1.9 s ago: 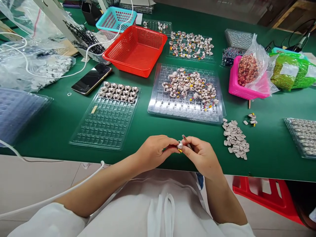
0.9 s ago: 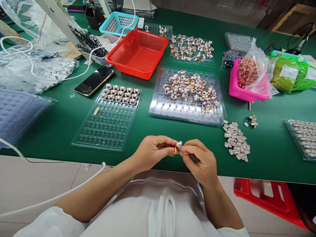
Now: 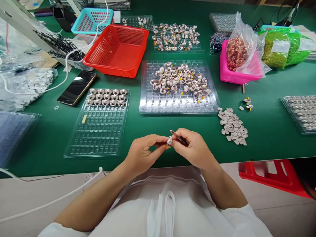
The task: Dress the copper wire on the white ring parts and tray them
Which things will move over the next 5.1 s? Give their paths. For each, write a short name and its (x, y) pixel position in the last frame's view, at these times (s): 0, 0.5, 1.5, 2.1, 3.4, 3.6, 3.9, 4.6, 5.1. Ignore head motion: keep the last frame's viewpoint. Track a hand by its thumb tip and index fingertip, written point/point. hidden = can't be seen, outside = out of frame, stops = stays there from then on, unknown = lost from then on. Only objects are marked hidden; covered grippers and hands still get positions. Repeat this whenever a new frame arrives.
metal tweezers: (179, 138) (179, 138) (172, 158) (170, 159) (202, 156) (202, 156) (202, 156) (200, 155) (199, 154)
right hand: (172, 141)/(172, 146) (173, 143)/(171, 147) (174, 152)/(165, 149) (176, 154)/(166, 152) (187, 154)/(187, 148) (186, 153)/(186, 148) (186, 153)/(185, 148) stops

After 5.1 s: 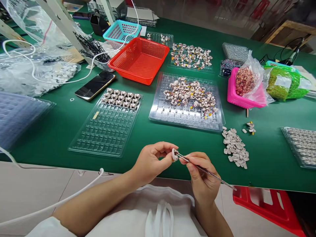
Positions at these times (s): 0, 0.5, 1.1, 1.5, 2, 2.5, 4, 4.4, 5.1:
white ring part with copper wire: (175, 155) (175, 156) (177, 157) (177, 158) (178, 163) (177, 164) (180, 157) (181, 157) (180, 161)
metal tweezers: (205, 170) (205, 169) (197, 162) (195, 156) (195, 155) (195, 156) (193, 152) (195, 158) (197, 158)
left hand: (176, 155)/(178, 151) (175, 156)/(179, 152) (178, 156)/(183, 156) (176, 158)/(184, 151) (175, 161)/(187, 158) (175, 162)/(187, 161) (179, 155)/(183, 151) (177, 157)/(185, 153) (175, 159)/(187, 154)
right hand: (189, 165)/(191, 161) (189, 165)/(190, 161) (181, 161)/(180, 157) (180, 157)/(181, 156) (179, 161)/(184, 161) (176, 162)/(183, 162) (181, 159)/(180, 161) (182, 160)/(180, 163) (182, 160)/(182, 163)

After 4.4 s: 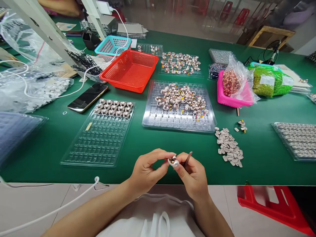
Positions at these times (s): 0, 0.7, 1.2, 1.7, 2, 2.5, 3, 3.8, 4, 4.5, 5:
white ring part with copper wire: (173, 161) (172, 165) (173, 164) (169, 169) (170, 168) (174, 165) (166, 162) (165, 160) (166, 161) (175, 164) (182, 160)
metal tweezers: (187, 161) (189, 161) (188, 154) (184, 161) (184, 161) (189, 158) (209, 166) (197, 172) (199, 169) (199, 195) (235, 163)
left hand: (169, 162)/(176, 157) (167, 163)/(178, 158) (169, 166)/(177, 160) (167, 169)/(172, 164) (168, 169)/(169, 167) (173, 169)/(175, 163) (169, 161)/(169, 160) (169, 158)/(168, 158) (169, 160)/(169, 159) (179, 163)/(178, 163) (183, 161)/(183, 161)
right hand: (174, 164)/(173, 167) (175, 164)/(175, 167) (174, 164)/(178, 162) (172, 170)/(173, 168) (172, 166)/(171, 167) (174, 164)/(175, 164) (204, 165)/(189, 160) (187, 172)/(184, 165) (190, 168)/(185, 164) (187, 186)/(176, 184) (230, 158)/(224, 153)

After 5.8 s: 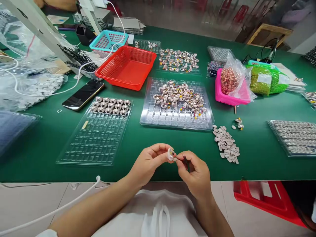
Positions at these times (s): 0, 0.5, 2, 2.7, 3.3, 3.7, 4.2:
white ring part with copper wire: (170, 155) (165, 156) (171, 160) (171, 165) (169, 159) (172, 159) (173, 157)
metal tweezers: (186, 163) (183, 158) (182, 154) (182, 159) (183, 167) (182, 166) (180, 164)
left hand: (174, 153)/(174, 152) (169, 155)/(168, 153) (166, 161)/(176, 156) (169, 164)/(174, 158) (170, 158)/(170, 154) stops
right hand: (178, 163)/(176, 163) (173, 159)/(170, 157) (173, 158)/(169, 156) (174, 163)/(169, 159) (174, 163)/(170, 157) (172, 162)/(172, 155) (172, 161)/(171, 155)

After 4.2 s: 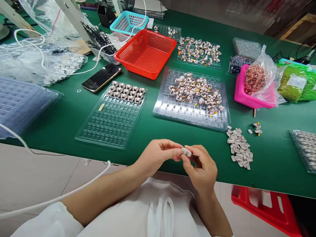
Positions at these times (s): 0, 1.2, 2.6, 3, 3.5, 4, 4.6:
white ring part with copper wire: (186, 152) (186, 151) (181, 167) (181, 164) (180, 168) (191, 169) (186, 170)
metal tweezers: (193, 160) (194, 156) (196, 167) (196, 167) (191, 168) (200, 172) (205, 179)
left hand: (184, 151)/(183, 149) (187, 149)/(187, 149) (187, 165)/(179, 157) (185, 165)/(179, 158) (187, 166)/(181, 154) (191, 181)/(193, 150) (186, 175)/(191, 155)
right hand: (183, 155)/(183, 149) (184, 154)/(182, 150) (184, 166)/(181, 161) (184, 165)/(182, 160) (183, 167)/(175, 160) (186, 167)/(183, 160) (183, 170)/(177, 163)

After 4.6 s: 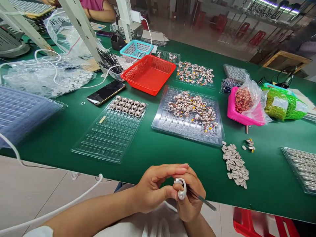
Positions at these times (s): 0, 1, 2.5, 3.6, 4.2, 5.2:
white ring part with copper wire: (182, 188) (177, 173) (175, 180) (154, 145) hidden (135, 119)
metal tweezers: (200, 198) (183, 186) (181, 203) (179, 184) (187, 186) (175, 111)
left hand: (182, 193)/(186, 172) (179, 171)/(176, 175) (178, 184)/(183, 173) (150, 145)/(148, 146) (127, 120)/(135, 123) (166, 165)/(173, 166)
right hand: (178, 188)/(172, 180) (178, 175)/(179, 165) (177, 182)/(173, 175) (170, 173)/(168, 155) (177, 175)/(170, 168) (173, 111)/(176, 109)

